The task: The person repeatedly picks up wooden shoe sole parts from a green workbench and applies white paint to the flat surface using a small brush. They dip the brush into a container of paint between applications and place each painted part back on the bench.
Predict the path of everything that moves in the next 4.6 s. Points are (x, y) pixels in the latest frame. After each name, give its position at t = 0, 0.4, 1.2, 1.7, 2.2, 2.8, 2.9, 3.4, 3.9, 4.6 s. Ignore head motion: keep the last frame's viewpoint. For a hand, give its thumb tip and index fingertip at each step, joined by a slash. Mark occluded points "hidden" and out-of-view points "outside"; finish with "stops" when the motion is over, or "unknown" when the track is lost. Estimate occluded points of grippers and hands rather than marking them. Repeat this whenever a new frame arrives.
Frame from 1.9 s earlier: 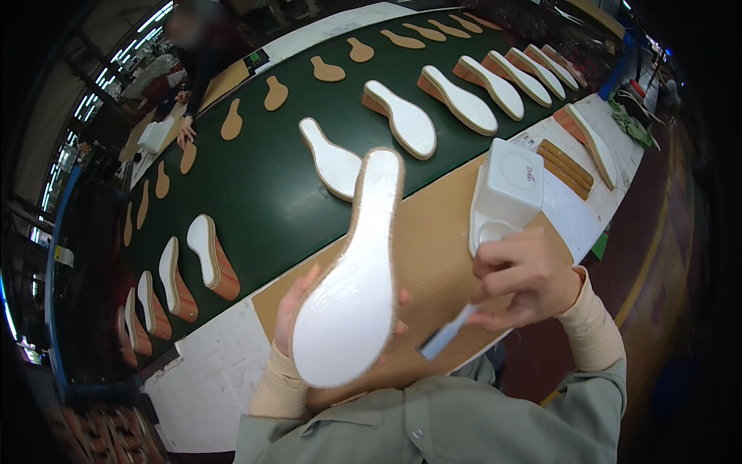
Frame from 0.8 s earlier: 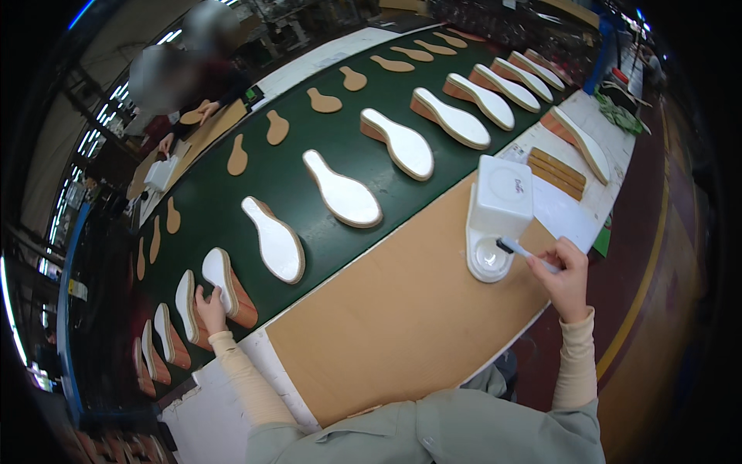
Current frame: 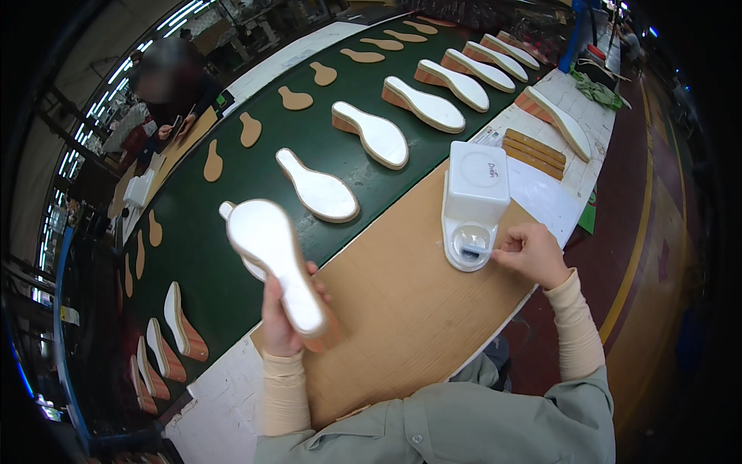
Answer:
small pale blue brush: (485, 252) (417, 276) (363, 331) (374, 297) (388, 371) (386, 307) (391, 361) (420, 287) (497, 253) (488, 245)
white-topped wedge sole: (278, 264) (347, 258) (292, 258) (264, 263) (311, 258) (356, 280) (347, 278) (351, 297) (294, 239) (354, 314)
left hand: (262, 272)/(299, 252) (317, 281)/(386, 277) (282, 293)/(347, 267) (250, 280)/(316, 248) (284, 256)/(349, 245) (319, 276)/(370, 277) (316, 282)/(365, 281) (312, 298)/(351, 294) (321, 265)/(325, 241) (291, 305)/(357, 286)
right hand: (498, 262)/(508, 258) (432, 282)/(448, 272) (394, 316)/(408, 307) (396, 314)/(415, 302) (411, 347)/(423, 337) (412, 311)/(425, 303) (415, 339)/(425, 332) (435, 290)/(452, 277) (499, 265)/(511, 259) (495, 250)/(508, 247)

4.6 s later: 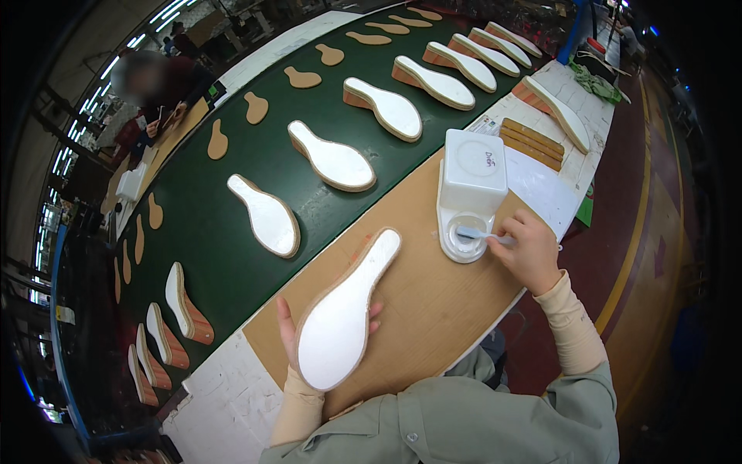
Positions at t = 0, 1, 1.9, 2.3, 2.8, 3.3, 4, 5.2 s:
small pale blue brush: (485, 235) (343, 330) (350, 306) (370, 324) (405, 364) (411, 272) (382, 294) (389, 359)
white-topped wedge sole: (345, 311) (310, 246) (305, 268) (339, 280) (336, 298) (360, 318) (356, 305) (289, 269)
left hand: (283, 301)/(350, 280) (262, 275)/(321, 215) (245, 255)/(316, 212) (281, 250)/(345, 224) (284, 262)/(357, 245) (304, 281)/(375, 273) (295, 270)/(364, 257) (241, 252)/(298, 218)
right hand: (491, 241)/(505, 238) (367, 316)/(386, 309) (380, 318)/(395, 308) (400, 316)/(413, 304) (427, 339)/(437, 329) (434, 288)/(451, 268) (407, 312)/(430, 301) (410, 337)/(416, 323)

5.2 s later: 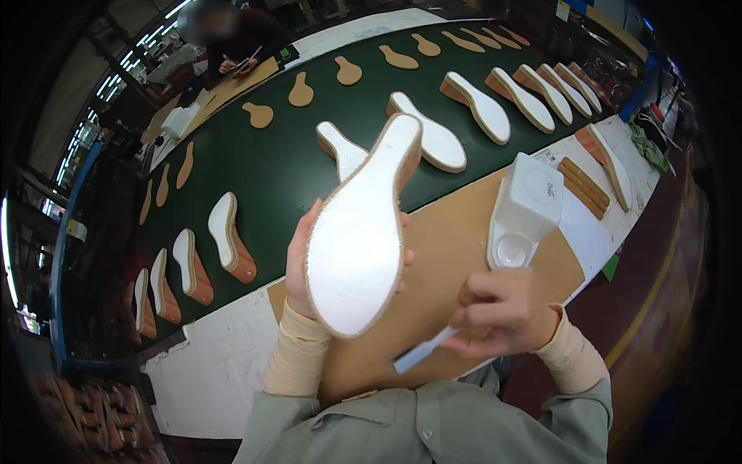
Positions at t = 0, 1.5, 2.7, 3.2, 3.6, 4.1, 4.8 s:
small pale blue brush: (431, 346) (528, 259) (426, 270) (424, 346) (427, 357) (435, 280) (458, 275)
white-topped wedge sole: (362, 232) (310, 190) stops
white-topped wedge sole: (231, 238) (228, 217) (364, 206) (355, 210) (384, 228) (416, 262) (399, 273)
left hand: (312, 203)/(379, 187) (222, 227)/(230, 213) (308, 246)/(373, 227) (299, 223)/(368, 219) (330, 217)/(397, 224) (353, 236)/(410, 249) (331, 259)/(379, 266)
right hand: (456, 329)/(468, 315) (535, 268)/(546, 266) (450, 283)/(469, 274) (450, 330)/(470, 323) (450, 334)/(470, 324) (457, 293)/(474, 285) (472, 291)/(490, 283)

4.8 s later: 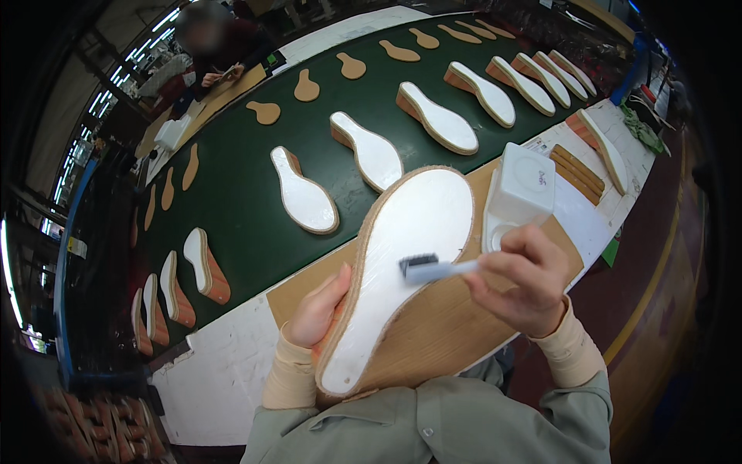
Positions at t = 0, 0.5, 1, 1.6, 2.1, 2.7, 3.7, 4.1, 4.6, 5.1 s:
small pale blue brush: (452, 269) (535, 249) (521, 253) (441, 266) (392, 292) (401, 286) (414, 292) (414, 259) (408, 333) (428, 348)
white-topped wedge sole: (394, 270) (340, 226) (390, 278) (390, 249) (375, 229) (363, 228) (389, 239) (391, 235) (380, 241) (369, 245)
left hand: (327, 261)/(376, 265) (386, 243)/(365, 209) (338, 266)/(387, 257) (350, 251)/(403, 236) (324, 252)/(405, 211) (312, 247)/(390, 205) (341, 229)/(405, 213) (337, 234)/(404, 215) (330, 225)/(405, 210) (318, 230)/(395, 215)
right hand: (468, 284)/(484, 275) (541, 257)/(552, 257) (527, 259)/(538, 261) (446, 277)/(462, 271) (423, 283)/(440, 275) (425, 294)/(442, 288) (439, 292)/(457, 284) (437, 281)/(454, 273) (437, 315)/(450, 302) (454, 328)/(468, 322)

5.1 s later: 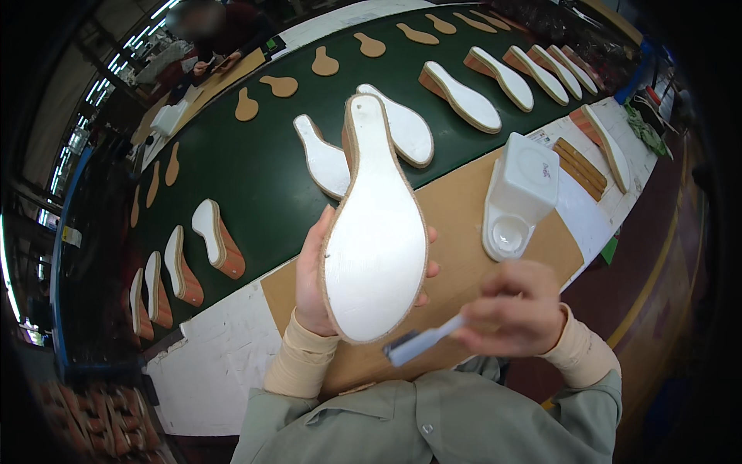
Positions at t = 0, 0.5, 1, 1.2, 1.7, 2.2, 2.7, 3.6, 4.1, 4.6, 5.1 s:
small pale blue brush: (434, 335) (438, 324) (466, 316) (460, 251) (470, 226) (487, 216) (456, 321) (491, 285) (525, 258) (526, 243) (507, 276)
white-topped wedge sole: (373, 227) (373, 220) (392, 262) (400, 264) (392, 231) (401, 245) (381, 247) (266, 199) (302, 189) stops
white-topped wedge sole: (217, 239) (217, 239) (217, 239) (217, 239) (217, 239) (217, 239) (217, 239) (217, 239) (214, 220) (234, 221) (378, 210)
left hand: (320, 211)/(402, 197) (304, 222)/(385, 202) (327, 241)/(410, 242) (335, 238)/(419, 246) (311, 245)/(400, 212) (299, 252)/(403, 226) (308, 233)/(400, 227) (265, 190)/(292, 173) (244, 203)/(242, 193) (212, 218)/(225, 210) (305, 232)/(367, 232)
right hand: (460, 316)/(475, 309) (456, 323)/(477, 311) (491, 286)/(509, 271) (483, 265)/(503, 249) (476, 255)/(497, 245) (498, 238)/(520, 228) (485, 302)/(501, 283) (491, 294)/(505, 285) (528, 266)/(542, 264) (533, 249)/(545, 250) (522, 277)/(528, 276)

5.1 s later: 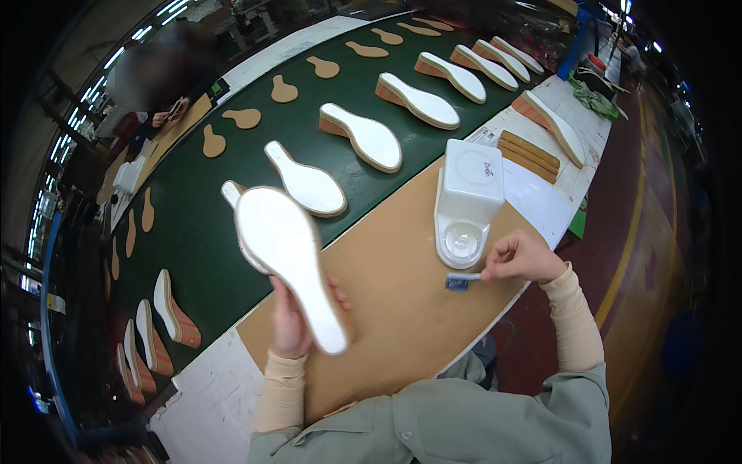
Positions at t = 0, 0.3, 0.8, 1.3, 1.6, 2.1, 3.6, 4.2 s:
small pale blue brush: (468, 278) (401, 273) (364, 329) (370, 300) (374, 327) (364, 387) (467, 277) (481, 244)
white-topped wedge sole: (291, 261) (320, 257) (289, 257) (258, 267) (280, 285) (305, 289) (293, 258) (343, 310)
left hand: (265, 275)/(323, 264) (301, 284)/(359, 270) (281, 287)/(334, 261) (246, 275)/(320, 251) (277, 259)/(340, 247) (301, 263)/(355, 258) (309, 273)/(327, 252) (302, 294)/(342, 268)
right hand: (483, 276)/(490, 274) (416, 279)/(432, 270) (395, 313)/(411, 306) (398, 313)/(415, 301) (400, 328)/(414, 317) (393, 361)/(398, 352) (468, 285)/(481, 276) (487, 250)/(499, 249)

